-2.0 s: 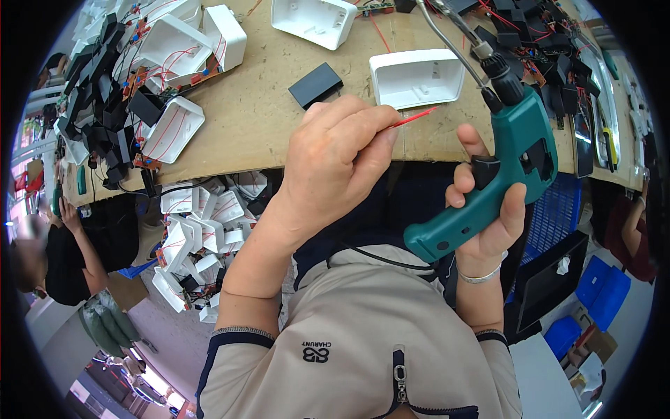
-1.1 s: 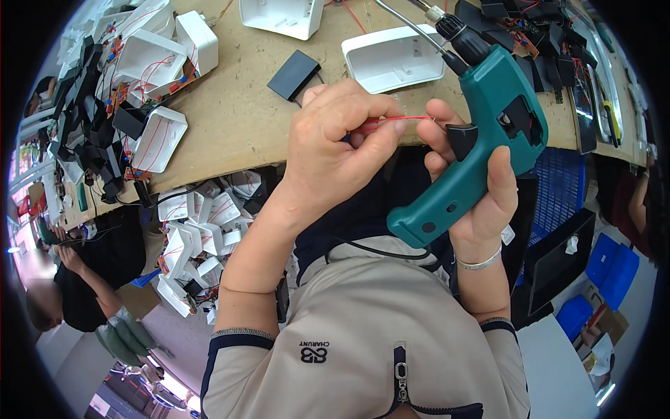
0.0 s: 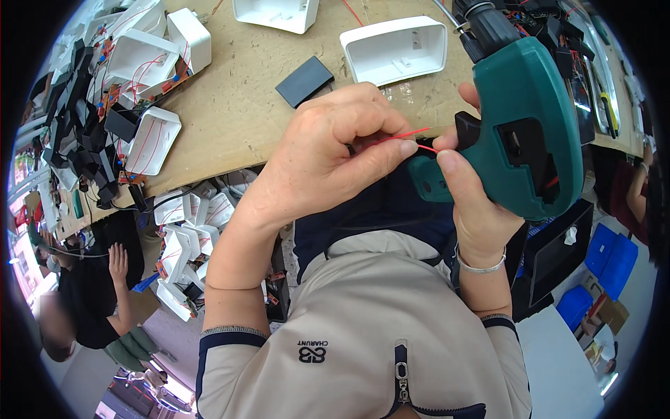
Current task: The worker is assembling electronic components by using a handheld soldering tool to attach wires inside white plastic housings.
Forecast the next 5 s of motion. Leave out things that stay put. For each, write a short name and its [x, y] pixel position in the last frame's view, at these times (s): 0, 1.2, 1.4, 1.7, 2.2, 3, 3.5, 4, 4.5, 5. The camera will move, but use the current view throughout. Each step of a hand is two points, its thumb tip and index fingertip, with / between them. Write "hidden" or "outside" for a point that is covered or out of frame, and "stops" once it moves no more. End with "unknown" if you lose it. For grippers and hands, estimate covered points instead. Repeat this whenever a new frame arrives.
green soldering gun: [521, 120] [533, 187] [531, 176] [528, 171] [523, 158] [522, 154] [521, 155] [522, 157] [522, 158] [545, 180]
black module with circuit board and red wires: [306, 82] [288, 84] stops
left hand: [403, 150]/[398, 140] [408, 41]/[405, 37] [410, 38]/[407, 34] [406, 34]/[405, 33] [411, 33]/[406, 34] [404, 30]/[399, 35] [397, 39]/[391, 40] [394, 49]/[391, 48] [406, 30]/[402, 31] [403, 31]/[398, 36]
right hand: [441, 160]/[478, 94] [497, 227]/[513, 176] [495, 218]/[511, 166] [491, 212]/[509, 162] [494, 199]/[507, 150] [489, 200]/[504, 156] [487, 202]/[501, 160] [489, 201]/[505, 154] [487, 203]/[505, 155] [512, 223]/[524, 169]

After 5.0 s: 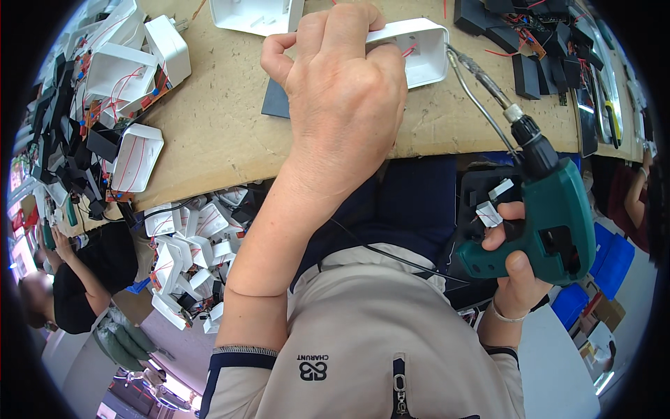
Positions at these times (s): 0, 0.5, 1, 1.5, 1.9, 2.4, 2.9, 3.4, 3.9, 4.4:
green soldering gun: [553, 207] [558, 207] [557, 205] [551, 201] [544, 183] [540, 166] [540, 161] stops
black module with circuit board and red wires: [275, 101] [274, 105] [275, 103] [274, 102] [283, 88] [285, 84] [286, 83] [285, 87] [289, 83] [285, 86]
left hand: [412, 36]/[406, 42] [389, 84]/[412, 64] [396, 82]/[420, 68] [395, 61]/[409, 52] [398, 46]/[409, 33] [394, 36]/[410, 30] [395, 33]/[413, 30] [395, 46]/[397, 44] [407, 25]/[419, 26] [393, 38]/[403, 32]
right hand: [517, 253]/[531, 191] [524, 252]/[539, 189] [523, 249]/[540, 188] [518, 244]/[532, 187] [508, 227]/[521, 171] [506, 211]/[519, 158] [507, 206]/[519, 153] [510, 208]/[528, 153] [507, 207]/[526, 154] [508, 209]/[530, 158]

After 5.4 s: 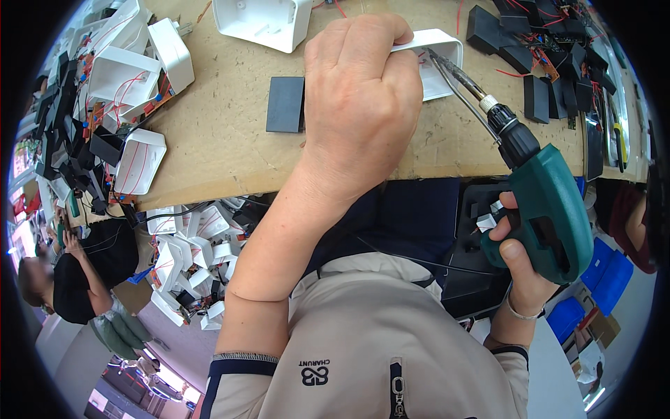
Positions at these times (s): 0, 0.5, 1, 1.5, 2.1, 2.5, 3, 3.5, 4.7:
green soldering gun: [546, 196] [546, 193] [546, 190] [545, 192] [548, 207] [559, 219] [560, 221] [566, 230] [575, 203]
white plastic housing: [416, 63] [417, 63] [417, 62] [417, 62] [412, 61] [417, 63] [410, 56] [66, 117] [62, 108]
black module with circuit board and red wires: [285, 105] [286, 104] [286, 103] [287, 103] [281, 105] [289, 105] [282, 102] [211, 200] hidden
left hand: [402, 66]/[398, 66] [403, 70]/[398, 66] [405, 68]/[399, 65] [406, 66]/[400, 64] [418, 41]/[429, 44] [402, 57]/[408, 62] [404, 64]/[397, 57] [87, 135]/[81, 125] outside
right hand: [503, 240]/[534, 178] [502, 237]/[532, 178] [503, 236]/[526, 187] [501, 238]/[532, 177] [506, 251]/[536, 186] [523, 264]/[541, 197] [526, 267]/[539, 204] [534, 269]/[550, 208] [547, 240]/[557, 186]

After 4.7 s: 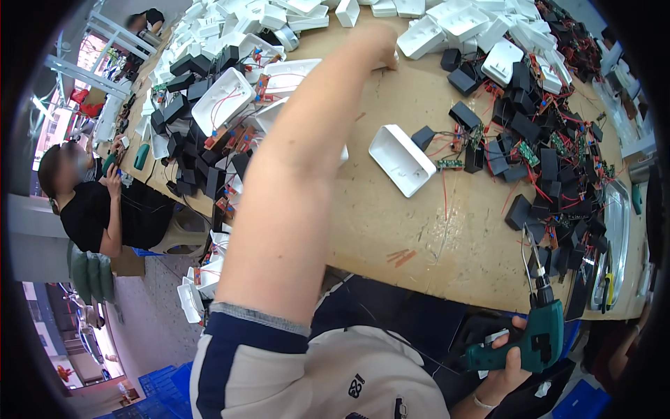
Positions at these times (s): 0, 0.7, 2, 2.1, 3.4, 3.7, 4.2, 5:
green soldering gun: [543, 327] [544, 351] [552, 332] [551, 326] [530, 343] [514, 370] [499, 368] [501, 359]
white plastic housing: hidden [469, 249] [469, 235] [469, 235] [469, 235] [473, 255] [476, 253] [477, 249]
black module with circuit board and red wires: [423, 138] [423, 138] [406, 119] [391, 113] [379, 230] stops
left hand: [394, 62]/[385, 39] [439, 265]/[468, 224] [359, 65]/[369, 54] [317, 55]/[326, 44] [454, 274]/[460, 278] [455, 270]/[458, 278] [462, 263]/[458, 266] [468, 257]/[468, 254]
right hand: [516, 348]/[535, 316] [514, 369]/[540, 335] [527, 361]/[542, 314] [531, 348]/[541, 298] [509, 362]/[519, 317] [484, 389]/[503, 351] [470, 384]/[487, 353] [471, 374]/[490, 345]

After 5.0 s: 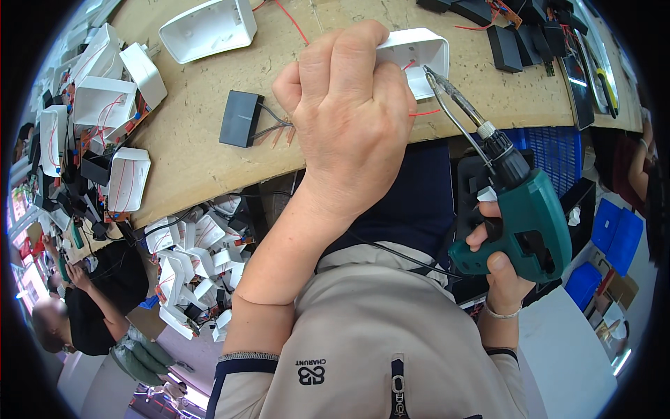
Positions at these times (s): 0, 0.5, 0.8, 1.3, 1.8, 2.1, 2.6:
green soldering gun: [531, 215] [529, 204] [530, 198] [534, 198] [537, 204] [557, 226] [557, 228]
left hand: [393, 79]/[389, 73] [391, 79]/[388, 75] [391, 80]/[387, 75] [379, 81]/[384, 64] [385, 85]/[385, 75] [397, 87]/[395, 81] [396, 78]/[394, 72]
right hand: [497, 256]/[504, 196] [496, 247]/[508, 186] [498, 242]/[510, 183] [501, 241]/[516, 183] [508, 253]/[514, 192] [534, 270]/[535, 213] [527, 261]/[542, 215]

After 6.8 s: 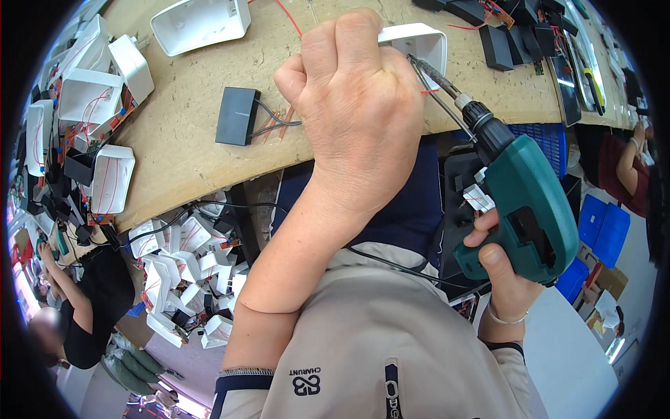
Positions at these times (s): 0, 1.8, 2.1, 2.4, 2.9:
green soldering gun: [526, 194] [541, 205] [560, 235] [569, 239] [565, 233]
right hand: [485, 249]/[503, 192] [506, 261]/[518, 196] [518, 286]/[536, 210] [527, 288]/[547, 214] [524, 281]/[543, 210]

